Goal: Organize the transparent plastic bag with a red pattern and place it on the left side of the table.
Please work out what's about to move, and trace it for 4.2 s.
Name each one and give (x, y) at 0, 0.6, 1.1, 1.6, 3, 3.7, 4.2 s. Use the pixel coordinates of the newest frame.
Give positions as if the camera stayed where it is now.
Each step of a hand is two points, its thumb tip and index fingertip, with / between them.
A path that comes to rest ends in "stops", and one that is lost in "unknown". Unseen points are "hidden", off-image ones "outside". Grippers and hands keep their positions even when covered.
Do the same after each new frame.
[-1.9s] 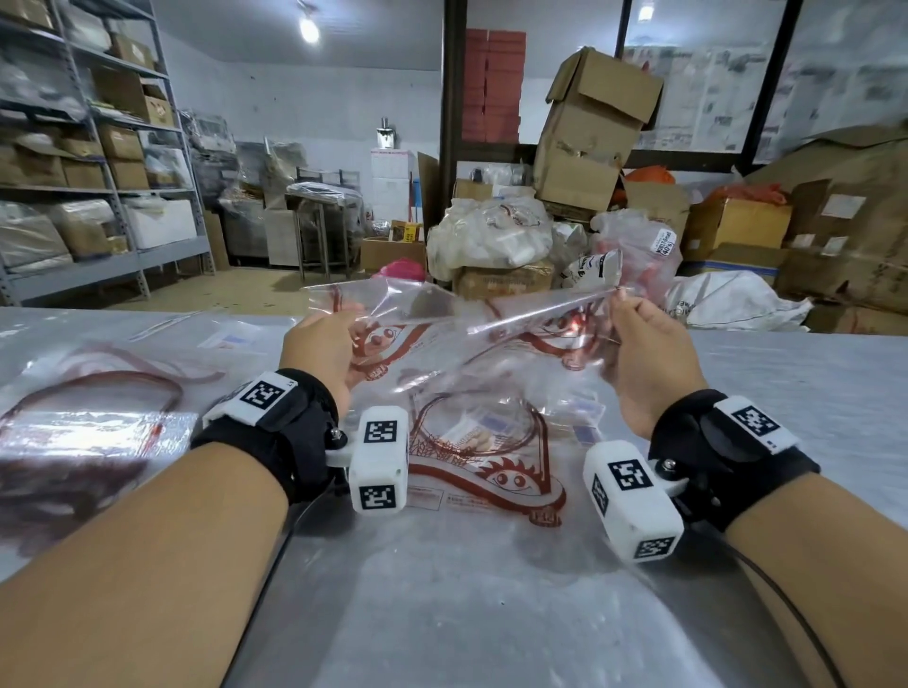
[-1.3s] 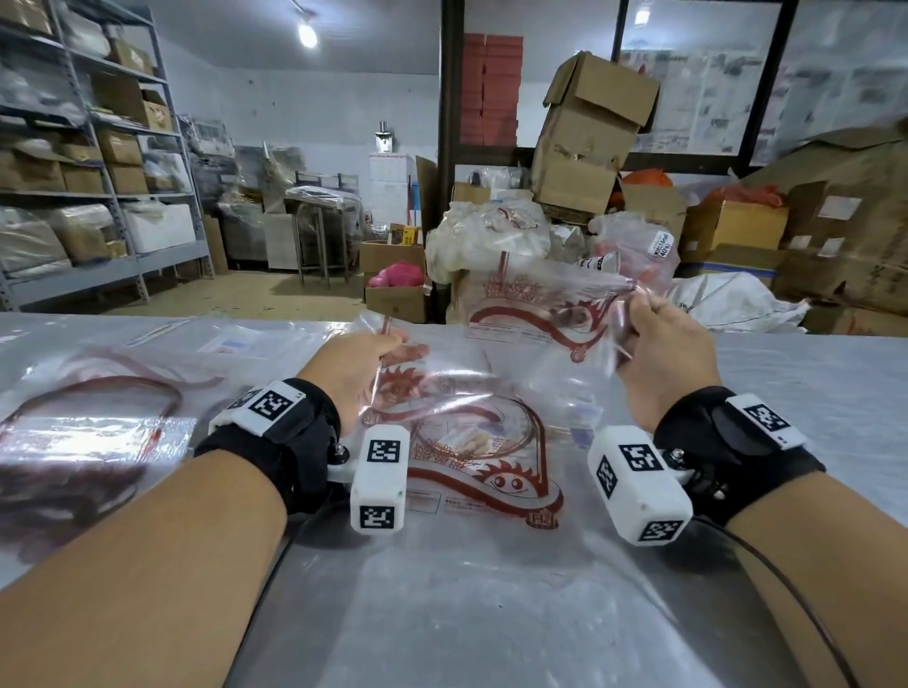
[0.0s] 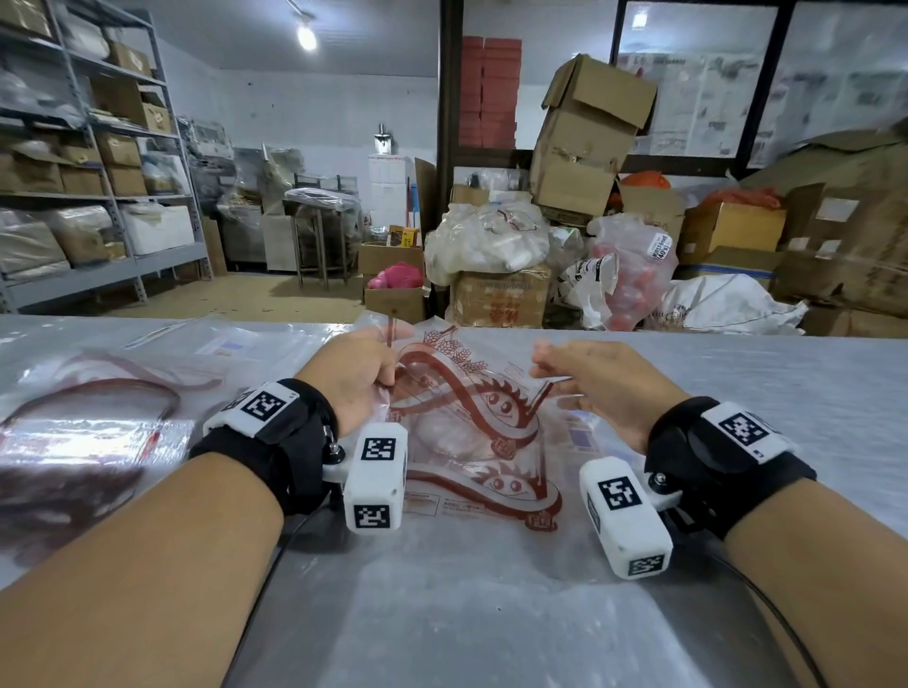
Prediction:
stack of clear bags with red pattern: (461, 394) (434, 366) (433, 365) (413, 350) (454, 402) (473, 398) (424, 321)
clear bag with red pattern: (480, 479) (480, 479) (486, 467) (542, 396) (468, 416) hidden hidden
left hand: (382, 388)/(421, 345) (387, 331)/(406, 336) (390, 359)/(403, 350) (363, 341)/(377, 338) (427, 360)/(404, 348) (419, 325)/(434, 359) (364, 308)/(371, 305)
right hand: (536, 345)/(531, 363) (545, 360)/(539, 345) (536, 437)/(531, 410) (590, 322)/(579, 330) (535, 372)/(539, 368) (567, 345)/(570, 337) (531, 429)/(530, 399)

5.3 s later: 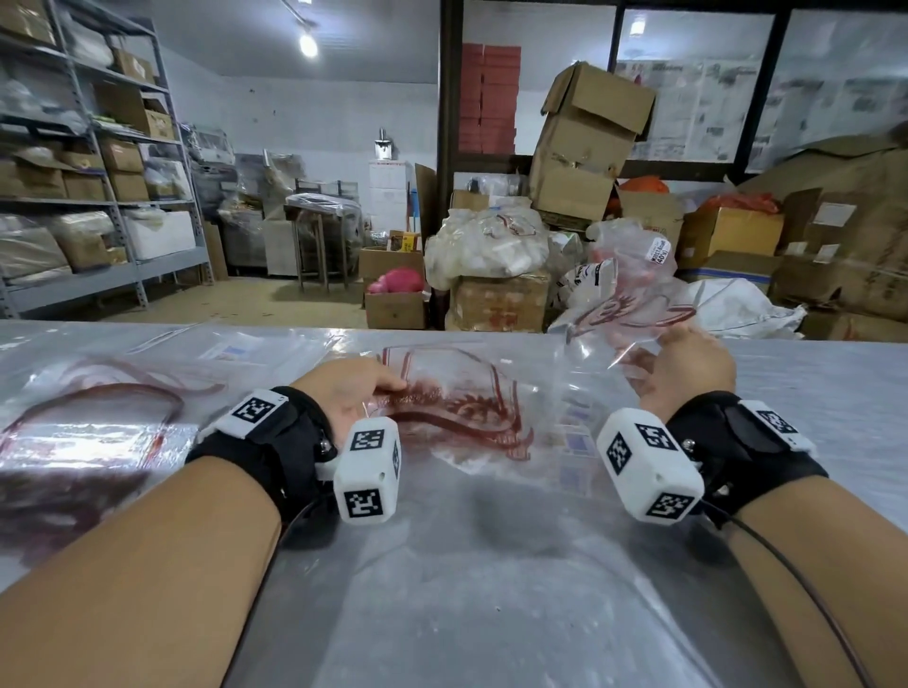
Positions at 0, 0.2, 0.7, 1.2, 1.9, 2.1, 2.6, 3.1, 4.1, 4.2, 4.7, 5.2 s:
stack of clear bags with red pattern: (454, 407) (457, 411) (464, 419) (468, 419) (477, 405) (466, 401) (462, 379) (476, 394) (276, 301) (186, 285) (52, 436) (55, 451)
clear bag with red curved line: (624, 319) (616, 298) (488, 401) (499, 398) (494, 387) hidden hidden hidden hidden hidden hidden hidden
left hand: (401, 387)/(407, 392) (399, 393)/(404, 391) (429, 347)/(439, 378) (421, 384)/(435, 382) (430, 342)/(449, 371) (432, 376)/(443, 374) (420, 333)/(448, 338) (436, 348)/(458, 355) (228, 286)/(233, 215) (139, 275)/(150, 206) (7, 425)/outside (49, 415)/(45, 371)
right hand: (664, 348)/(657, 327) (657, 343)/(656, 320) (540, 385)/(550, 351) (551, 343)/(547, 351) (546, 375)/(545, 368) (540, 369)/(540, 362) (541, 334)/(538, 359) (538, 353)/(522, 360) (403, 276)/(390, 246) (335, 267)/(324, 223) (202, 404)/(250, 365) (198, 412)/(235, 381)

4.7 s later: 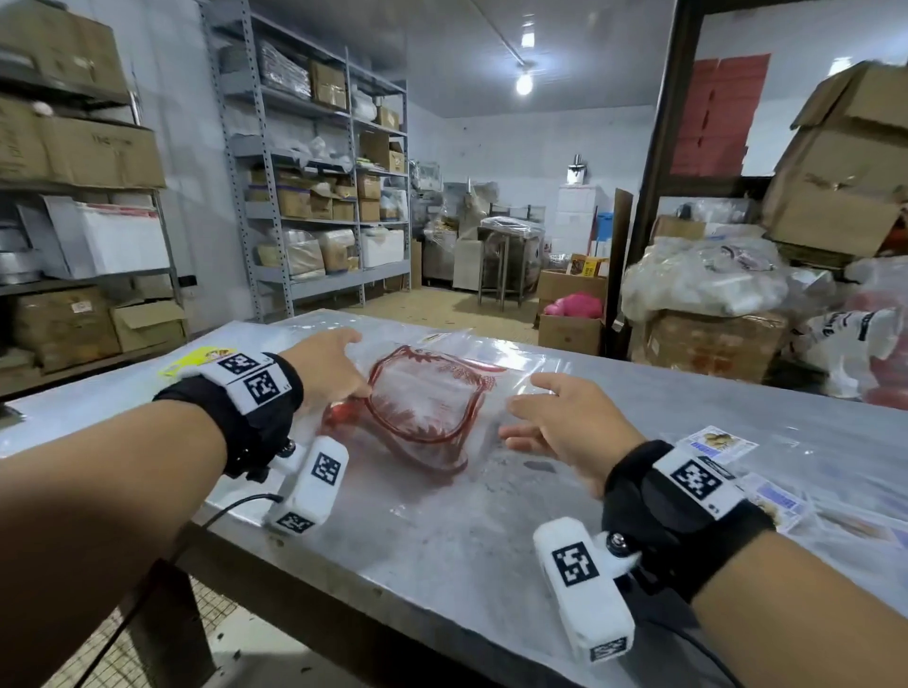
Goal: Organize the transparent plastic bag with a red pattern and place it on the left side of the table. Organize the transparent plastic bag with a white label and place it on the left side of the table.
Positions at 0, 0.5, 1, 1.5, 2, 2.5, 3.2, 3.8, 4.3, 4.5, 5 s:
stack of clear bags with red pattern: (423, 407) (430, 420) (515, 415) stops
clear bags with white labels: hidden hidden hidden (721, 451) (763, 454) (758, 411) (729, 437) (671, 428) (684, 447) (697, 457) (702, 464)
clear bag with white label: hidden hidden hidden (740, 511) (740, 511) (740, 511) (740, 511) (753, 504) (843, 435) (876, 425) (815, 455)
left hand: (372, 390)/(361, 338) (402, 389)/(394, 355) (584, 333)/(578, 318) (742, 397)/(734, 391) (731, 412)/(709, 398) (697, 349)/(672, 369) (716, 396)/(684, 375) (649, 391)/(639, 356) (656, 380)/(640, 360) (658, 396)/(640, 370) (691, 413)/(679, 410)
right hand: (507, 404)/(530, 377) (504, 411)/(518, 388) (708, 340)/(705, 333) (825, 496)/(828, 456) (829, 466)/(838, 467) (839, 436)/(832, 418) (839, 427)/(799, 424) (816, 514)/(816, 482) outside outside (861, 423)/(871, 403)

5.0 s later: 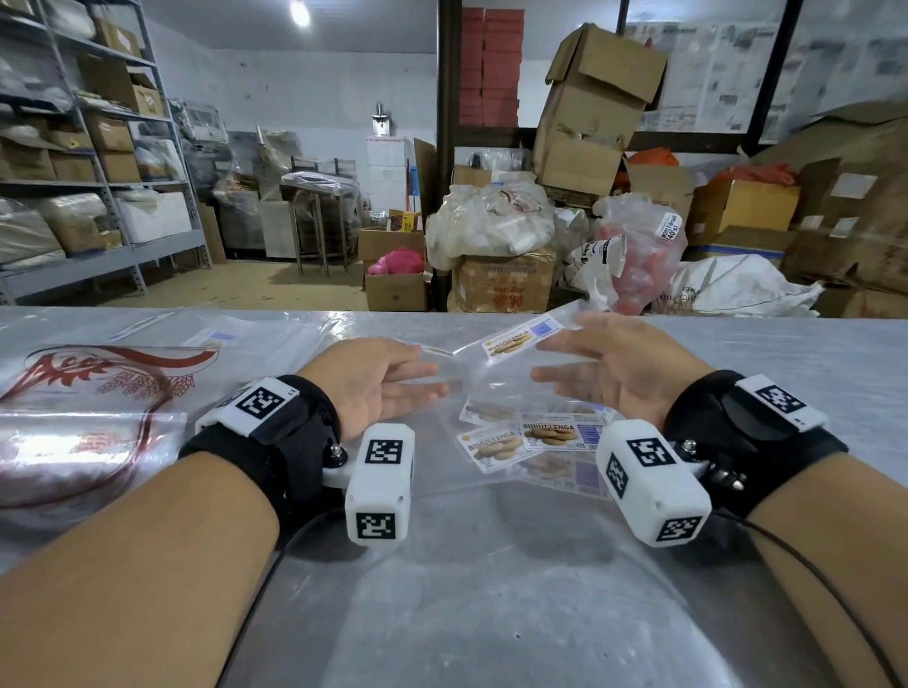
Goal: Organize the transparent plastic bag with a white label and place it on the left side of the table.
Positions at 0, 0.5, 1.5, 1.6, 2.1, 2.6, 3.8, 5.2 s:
clear bags with white labels: (447, 404) (463, 397) (444, 389) (445, 393) (446, 397) (450, 397) (443, 354) (443, 379)
clear bag with white label: (532, 372) (477, 376) hidden hidden hidden hidden hidden hidden
clear bag with white label: (565, 431) (565, 431) (569, 369) (577, 333) (537, 309) (491, 366) hidden hidden
clear bag with white label: (494, 413) (494, 413) (494, 413) (494, 413) (494, 413) (494, 413) (494, 413) (568, 279)
left hand: (423, 356)/(419, 355) (421, 377)/(400, 337) (377, 391)/(382, 329) (377, 391)/(382, 329) (380, 394)/(394, 332) (388, 356)/(404, 331) (390, 315)/(381, 303) (396, 334)/(397, 327)
right hand: (553, 336)/(565, 315) (527, 362)/(524, 341) (588, 338)/(585, 343) (607, 314)/(601, 322) (592, 296)/(573, 297) (543, 364)/(524, 339) (536, 380)/(548, 360) (633, 271)/(617, 257)

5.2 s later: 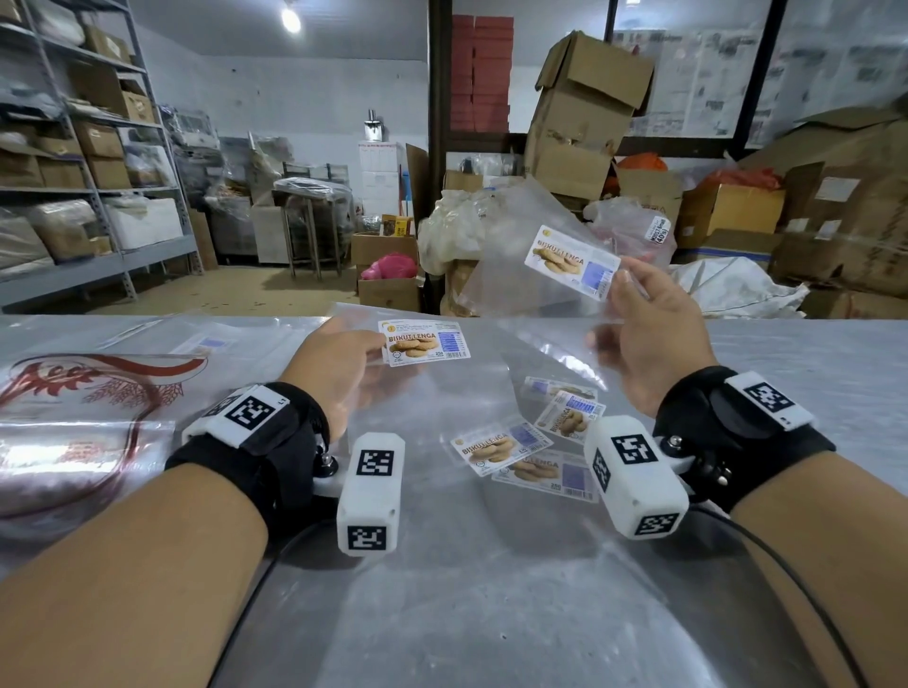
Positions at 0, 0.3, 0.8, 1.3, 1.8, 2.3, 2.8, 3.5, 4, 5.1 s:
clear bags with white labels: (433, 383) (447, 391) (424, 369) (423, 374) (433, 394) (447, 399) (432, 388) (433, 394) (442, 400) (435, 393)
clear bag with white label: (553, 284) (480, 372) hidden hidden hidden hidden hidden hidden hidden hidden
clear bag with white label: (499, 445) (499, 445) (499, 444) (527, 405) (541, 298) (457, 393) hidden hidden hidden hidden
clear bag with white label: (570, 418) (570, 418) (570, 418) (570, 418) (570, 418) (570, 418) (568, 420) (606, 287) (510, 393) (436, 379)
left hand: (386, 339)/(387, 332) (409, 314)/(425, 321) (371, 325)/(337, 311) (372, 330)/(356, 317) (391, 344)/(366, 307) (420, 350)/(373, 317) (377, 344)/(367, 334) (376, 347)/(372, 338) (401, 353)/(395, 339) (386, 346)/(355, 324)
right hand: (618, 276)/(603, 261) (528, 338)/(513, 333) (524, 429)/(548, 401) (557, 382)/(554, 383) (597, 292)/(598, 268) (513, 372)/(515, 336) (541, 428)/(551, 395) (622, 279)/(627, 303) (517, 343)/(539, 347) (539, 421)/(572, 397)

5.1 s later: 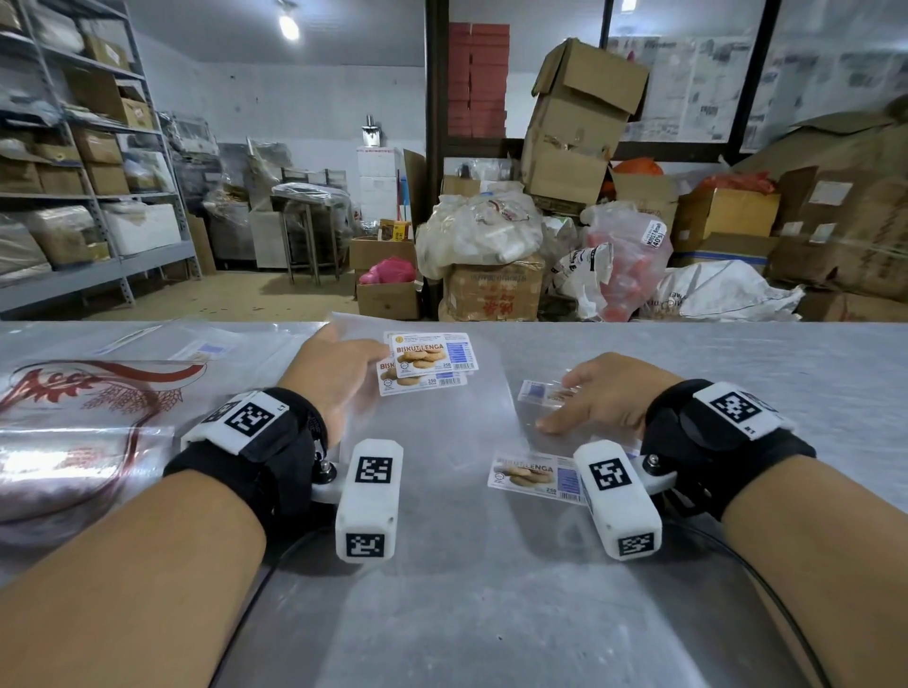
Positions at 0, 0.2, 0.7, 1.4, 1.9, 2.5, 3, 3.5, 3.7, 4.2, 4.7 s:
clear bags with white labels: (433, 397) (431, 401) (430, 404) (440, 404) (450, 410) (403, 328) (400, 339) (448, 386) (467, 376) (467, 386) (415, 354)
clear bag with white label: (538, 477) (545, 458) (586, 313) (543, 338) (463, 403) hidden hidden hidden hidden hidden hidden
left hand: (384, 351)/(353, 329) (383, 354)/(368, 343) (383, 362)/(376, 353) (390, 358)/(386, 350) (407, 364)/(402, 353) (345, 294)/(338, 290) (342, 308)/(304, 301) (412, 341)/(397, 321) (424, 336)/(440, 344) (425, 338)/(438, 344) (366, 317)/(325, 301)
right hand: (536, 424)/(568, 401) (554, 417)/(558, 401) (629, 294)/(617, 304) (571, 315)/(576, 299) (524, 332)/(549, 302) (505, 387)/(520, 372) (528, 385)/(542, 383) (514, 324)/(492, 321) (516, 333)/(497, 299) (513, 334)/(488, 319) (530, 437)/(556, 405)

